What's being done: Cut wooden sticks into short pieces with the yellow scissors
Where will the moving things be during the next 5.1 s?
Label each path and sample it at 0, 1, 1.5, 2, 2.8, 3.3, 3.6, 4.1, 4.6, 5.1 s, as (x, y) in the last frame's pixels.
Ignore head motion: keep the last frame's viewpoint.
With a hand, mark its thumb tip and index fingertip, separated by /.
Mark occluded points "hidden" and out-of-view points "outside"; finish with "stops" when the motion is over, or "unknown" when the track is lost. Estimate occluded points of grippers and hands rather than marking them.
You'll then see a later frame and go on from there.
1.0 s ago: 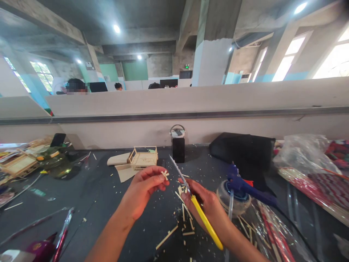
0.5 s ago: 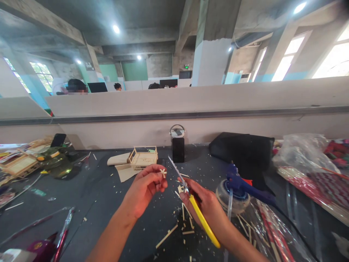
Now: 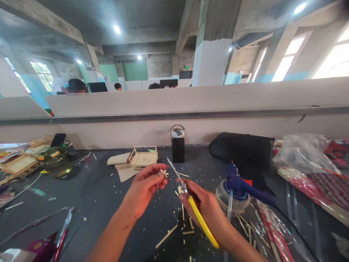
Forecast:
yellow and red handled scissors: (191, 200) (189, 201) (187, 204) (187, 205) (187, 206) (188, 206) (196, 198) (203, 190) (205, 187) (201, 191)
small star-shaped wooden piece: (164, 173) (165, 174) (164, 184) hidden hidden (165, 188) (164, 186) (152, 176) (146, 170) (141, 167)
left hand: (165, 175)/(167, 167) (166, 175)/(166, 168) (166, 183)/(167, 175) (166, 181)/(170, 176) (166, 183)/(170, 173) (166, 186)/(172, 173) (165, 184)/(169, 172) (143, 169)/(143, 170) (150, 156)/(149, 154) (147, 157)/(147, 156)
right hand: (182, 194)/(177, 181) (181, 195)/(175, 182) (183, 199)/(175, 182) (183, 201)/(174, 183) (186, 205)/(172, 186) (190, 205)/(175, 187) (188, 190)/(184, 180) (190, 184)/(188, 175) (192, 183)/(190, 172) (189, 186)/(185, 178)

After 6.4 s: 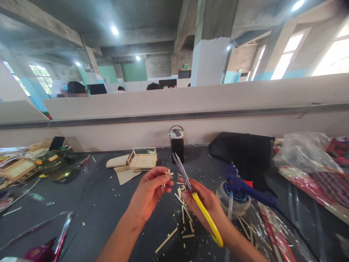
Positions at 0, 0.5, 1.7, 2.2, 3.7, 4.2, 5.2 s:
yellow and red handled scissors: (195, 196) (190, 202) (190, 203) (192, 201) (203, 188) (196, 196) (198, 193)
small star-shaped wooden piece: (169, 174) (167, 180) hidden (166, 177) hidden (161, 171) (151, 175)
left hand: (172, 176)/(169, 172) (170, 180)/(171, 179) (171, 186)/(169, 183) (166, 176)/(166, 175) (144, 155)/(144, 154) (162, 172)/(162, 164) (151, 167)/(153, 165)
right hand: (183, 191)/(178, 182) (187, 197)/(178, 179) (190, 203)/(178, 182) (189, 195)/(180, 183) (190, 184)/(186, 175) (183, 193)/(178, 184) (184, 191)/(181, 181)

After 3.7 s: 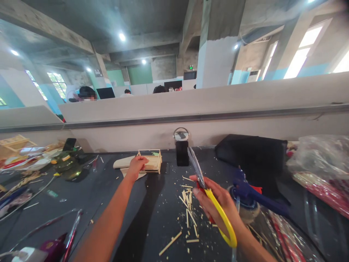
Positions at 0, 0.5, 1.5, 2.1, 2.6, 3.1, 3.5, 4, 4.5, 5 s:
yellow and red handled scissors: (208, 192) (200, 200) (203, 197) (206, 195) (206, 194) (215, 192) (218, 197) (233, 195) (241, 194) (243, 192)
small star-shaped wooden piece: hidden (165, 173) (155, 177) hidden hidden hidden hidden hidden hidden hidden
left hand: (149, 157)/(149, 156) (166, 174)/(166, 167) (156, 169)/(158, 167) unknown
right hand: (194, 187)/(190, 178) (186, 196)/(182, 187) (188, 194)/(185, 184) (191, 192)/(189, 182) (191, 192)/(189, 181) (198, 188)/(195, 175) (201, 192)/(195, 180) (214, 189)/(206, 173) (220, 187)/(213, 171) (221, 184)/(216, 170)

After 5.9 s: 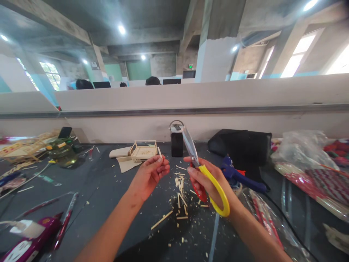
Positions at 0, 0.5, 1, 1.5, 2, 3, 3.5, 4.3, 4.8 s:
yellow and red handled scissors: (202, 170) (197, 172) (200, 172) (198, 172) (199, 175) outside outside outside outside
short wooden stick: (160, 154) (168, 162) (180, 175) (184, 179) (175, 171) outside outside outside outside
left hand: (164, 160)/(164, 158) (171, 167)/(171, 166) (177, 173)/(181, 180) (186, 186)/(186, 181) (175, 179)/(177, 169) outside outside/(181, 249) outside outside
right hand: (188, 167)/(185, 161) (184, 168)/(182, 162) (185, 170)/(183, 161) (184, 171)/(184, 160) (187, 170)/(184, 163) outside outside outside outside

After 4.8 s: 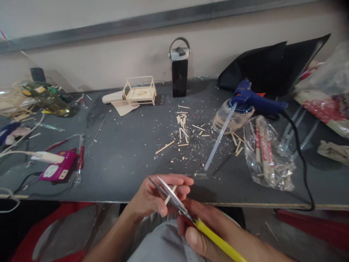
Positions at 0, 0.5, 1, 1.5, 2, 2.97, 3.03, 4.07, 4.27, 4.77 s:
yellow and red handled scissors: (196, 223) (195, 225) (195, 223) (194, 223) (195, 222) (197, 214) (197, 212) (196, 200) (197, 195) (209, 197)
short wooden stick: (170, 196) (171, 195) (171, 194) (171, 193) (172, 194) (177, 185) (178, 183) (181, 167) (178, 166) (171, 163)
left hand: (166, 214)/(179, 182) (166, 215)/(180, 182) (168, 213)/(179, 181) (169, 211)/(179, 180) (169, 212)/(180, 180) (175, 185)/(188, 179) (177, 182)/(190, 178) (179, 172)/(182, 164) (178, 165)/(182, 161) (174, 155)/(176, 153)
right hand: (184, 234)/(182, 233) (183, 235)/(183, 236) (182, 234)/(180, 233) (183, 232)/(180, 235) (183, 229)/(180, 232) (184, 222)/(181, 218) (185, 222)/(184, 217) (181, 204)/(182, 205) (181, 198)/(179, 199) (195, 199)/(185, 195)

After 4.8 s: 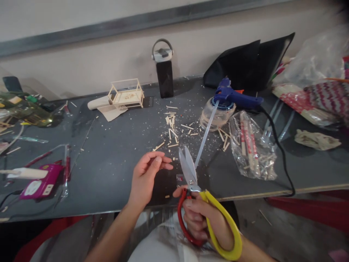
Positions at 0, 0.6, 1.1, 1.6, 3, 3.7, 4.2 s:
yellow and red handled scissors: (200, 196) (189, 214) (189, 217) (191, 216) (189, 225) stops
short wooden stick: (159, 167) (147, 163) (149, 172) (151, 173) (162, 191) (164, 192) (164, 191)
left hand: (162, 158)/(165, 156) (146, 172)/(156, 149) (150, 183)/(164, 164) (148, 192)/(156, 158) (154, 213)/(173, 178) (157, 214)/(174, 180) (158, 212)/(176, 180)
right hand: (185, 200)/(177, 197) (174, 223)/(167, 209) (173, 222)/(170, 220) (173, 220)/(171, 222) (172, 236)/(167, 219) (170, 223)/(167, 225) (172, 226)/(168, 225)

